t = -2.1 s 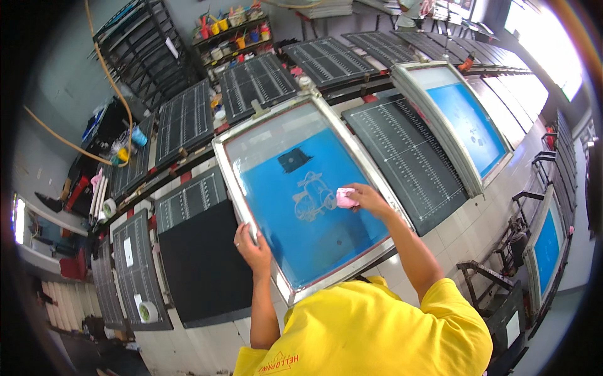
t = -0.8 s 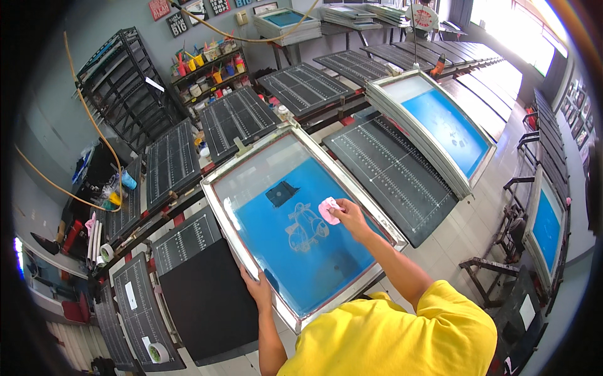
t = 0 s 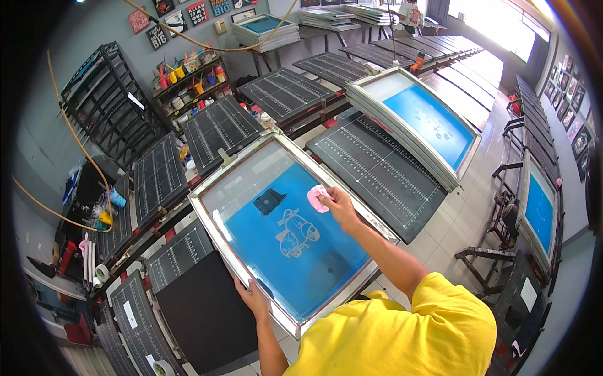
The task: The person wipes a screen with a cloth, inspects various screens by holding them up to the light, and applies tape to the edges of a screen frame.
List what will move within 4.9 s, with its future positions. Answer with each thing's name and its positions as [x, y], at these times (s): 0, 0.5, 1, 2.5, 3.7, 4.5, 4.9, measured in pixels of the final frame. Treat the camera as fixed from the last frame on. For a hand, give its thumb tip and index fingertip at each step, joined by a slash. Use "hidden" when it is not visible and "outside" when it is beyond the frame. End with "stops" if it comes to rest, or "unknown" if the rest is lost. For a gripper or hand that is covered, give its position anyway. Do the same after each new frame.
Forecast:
pink cloth: [318, 197] [316, 191] [314, 187] [270, 210] [263, 207] [271, 189] [260, 198]
right hand: [320, 197]/[321, 194] [318, 191]/[319, 188] [313, 187]/[318, 184] [274, 212]/[274, 208] [268, 210]/[268, 206] [279, 189]/[277, 185] [267, 197]/[265, 194]

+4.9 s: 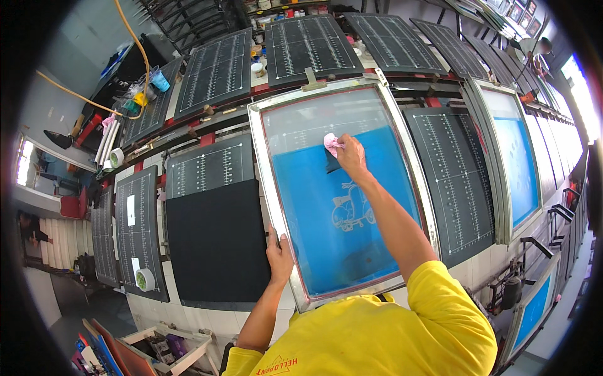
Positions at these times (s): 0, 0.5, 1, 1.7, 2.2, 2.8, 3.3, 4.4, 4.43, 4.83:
pink cloth: [332, 143] [345, 140] [350, 145] [320, 152] [328, 146] [344, 152] [342, 142] [320, 146] [309, 155] [313, 174]
right hand: [340, 146]/[340, 141] [345, 142]/[346, 137] [356, 152]/[358, 146] [329, 160]/[329, 156] [332, 155]/[328, 151] [341, 164]/[335, 162] [356, 150]/[352, 148] [326, 155]/[325, 152] [320, 162]/[319, 159] [328, 168]/[323, 168]

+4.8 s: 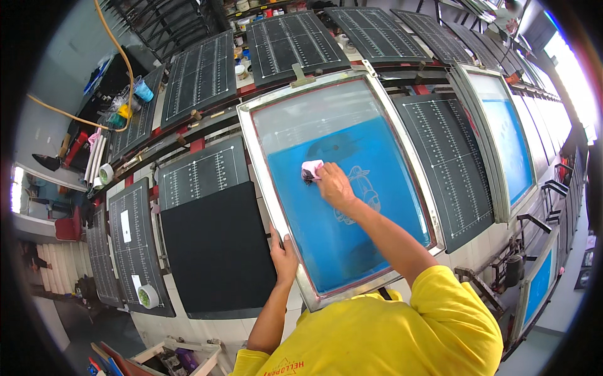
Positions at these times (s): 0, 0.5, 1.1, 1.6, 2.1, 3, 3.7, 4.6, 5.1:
pink cloth: [311, 170] [357, 137] [294, 169] [340, 202] [289, 316] [267, 323] [270, 295] hidden hidden
left hand: [287, 236]/[273, 223] [288, 235]/[273, 223] [286, 234]/[270, 222] [280, 266]/[275, 253] [287, 324]/[289, 316] [266, 364]/[267, 359] [301, 347]/[303, 343] [274, 345]/[279, 341] [250, 324]/[256, 325]
right hand: [326, 163]/[321, 163] [361, 143]/[358, 142] [305, 168]/[302, 162] [346, 204]/[341, 209] [297, 317]/[295, 318] [268, 322]/[270, 323] [270, 294]/[272, 294] [271, 337]/[273, 334] [260, 340]/[256, 335]

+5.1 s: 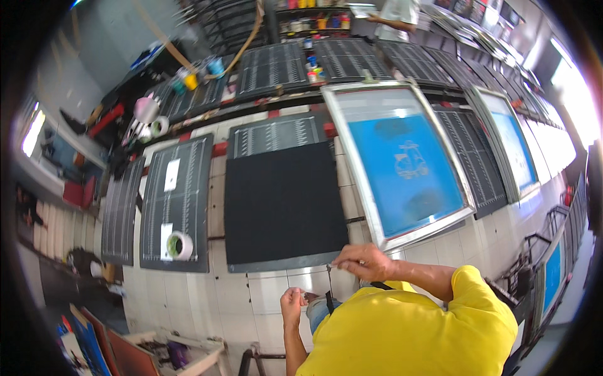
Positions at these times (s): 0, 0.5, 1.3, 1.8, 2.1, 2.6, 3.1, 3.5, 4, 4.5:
blue screen frame with scooter design: [402, 152] [402, 155] [429, 148] [531, 156] [567, 164] hidden hidden hidden hidden [586, 140]
left hand: [299, 288]/[304, 292] [364, 223]/[353, 217] [384, 210]/[375, 208] [465, 161]/[465, 157] [505, 135]/[506, 135] [539, 102]/[538, 104] [555, 77]/[553, 79] [560, 73]/[557, 75] [551, 72]/[549, 74] [538, 77]/[534, 78]
right hand: [344, 265]/[338, 262] [466, 182]/[467, 183] [487, 199]/[483, 207] [536, 254]/[528, 255] [552, 271]/[545, 268] [574, 272]/[568, 267] unknown

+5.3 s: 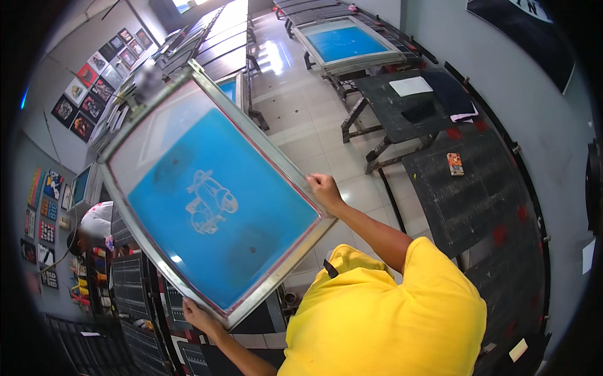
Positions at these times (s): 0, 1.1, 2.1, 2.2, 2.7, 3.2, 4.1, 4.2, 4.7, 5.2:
blue screen frame with scooter design: [207, 193] [234, 133] [337, 46] [343, 46] [346, 47] [349, 58] [349, 59] [348, 58] [342, 55] [342, 55]
blue screen frame with SCOOT CHILL lettering: [226, 91] [226, 91] [226, 91] [226, 91] [226, 91] [226, 91] [226, 91] [226, 91] [226, 91] [179, 118]
left hand: [184, 298]/[190, 293] [207, 227]/[211, 223] [294, 75]/[293, 79] [302, 73]/[300, 77] [320, 66]/[310, 71] [324, 75]/[314, 80] [325, 76]/[316, 78] [323, 76]/[314, 78] [229, 116]/[223, 114] [217, 156]/[201, 170]
right hand: [308, 176]/[313, 188] [326, 114]/[326, 121] [413, 63]/[412, 65] [415, 62]/[414, 64] [411, 58]/[412, 59] [412, 65]/[413, 68] [404, 66]/[410, 67] [404, 62]/[409, 63] [316, 34]/[313, 33] [226, 93]/[224, 89]

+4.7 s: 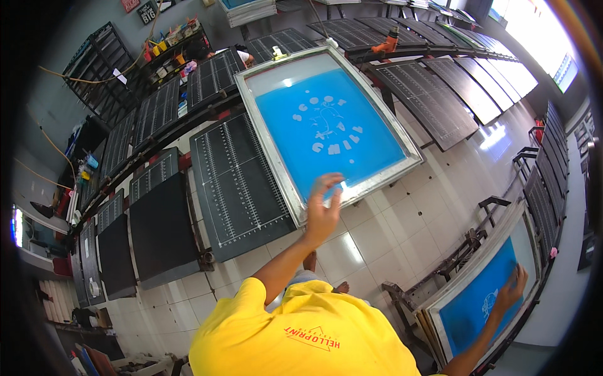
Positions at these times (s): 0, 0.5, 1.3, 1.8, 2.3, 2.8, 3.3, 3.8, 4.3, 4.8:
blue screen frame with SCOOT CHILL lettering: [325, 124] [315, 119] [315, 119] [348, 78] [541, 69] hidden hidden hidden hidden hidden
left hand: [341, 194]/[341, 181] [293, 181]/[267, 166] [288, 190]/[264, 170] [283, 183]/[254, 150] [382, 87]/[366, 29] [458, 81]/[454, 17] [472, 62]/outside unknown
right hand: [516, 272]/[518, 265] [407, 140]/[412, 134] [398, 131]/[406, 128] [461, 142]/[469, 137] [557, 217]/[562, 213] [569, 261]/[573, 259] [576, 260]/[580, 259] unknown

